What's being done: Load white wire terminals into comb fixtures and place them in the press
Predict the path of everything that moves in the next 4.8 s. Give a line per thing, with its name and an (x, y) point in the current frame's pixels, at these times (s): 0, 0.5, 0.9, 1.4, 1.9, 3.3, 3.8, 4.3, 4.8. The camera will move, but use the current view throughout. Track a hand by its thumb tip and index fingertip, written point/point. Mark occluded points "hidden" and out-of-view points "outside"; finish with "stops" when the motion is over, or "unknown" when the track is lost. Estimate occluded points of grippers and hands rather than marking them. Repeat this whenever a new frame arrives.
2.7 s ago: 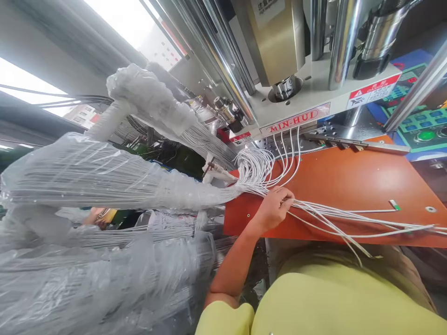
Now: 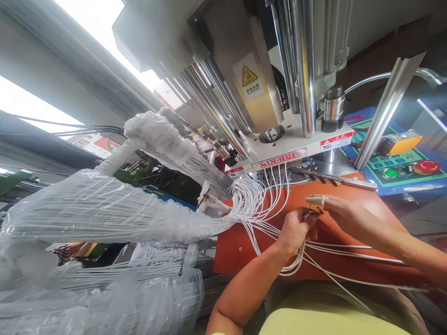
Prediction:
metal comb fixture: (339, 180) (339, 180) (330, 178) (330, 189) (332, 191) (326, 189) stops
bunch of white wires with terminals: (300, 253) (301, 253) (297, 249) (307, 248) (307, 245) (301, 240) (301, 240) (305, 238) (306, 239)
left hand: (323, 213)/(318, 217) (320, 211)/(314, 215) (320, 208)/(316, 212) (339, 213)/(330, 214) (341, 210)/(328, 212) (301, 200)/(304, 196) (310, 198)/(313, 198) (325, 205)/(328, 201) (323, 203)/(329, 201)

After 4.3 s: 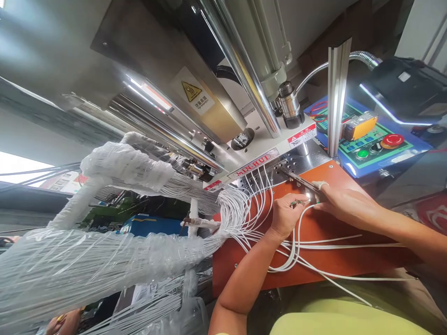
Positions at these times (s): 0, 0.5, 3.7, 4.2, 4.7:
left hand: (307, 203)/(310, 199) (306, 201)/(311, 198) (296, 195)/(293, 193) (296, 194)/(302, 193) (297, 195)/(304, 192)

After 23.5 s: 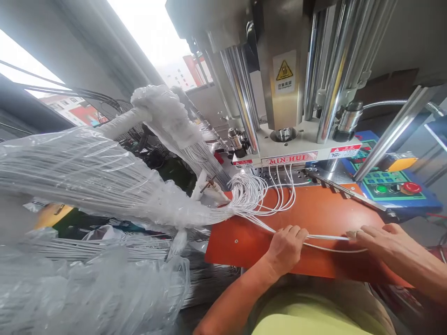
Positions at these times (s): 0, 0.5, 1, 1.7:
bunch of white wires with terminals: (321, 237) (300, 219) (308, 223) (319, 245)
left hand: (303, 237)/(304, 237) (287, 233)/(291, 238) (292, 244)/(294, 249) (340, 227)/(338, 242)

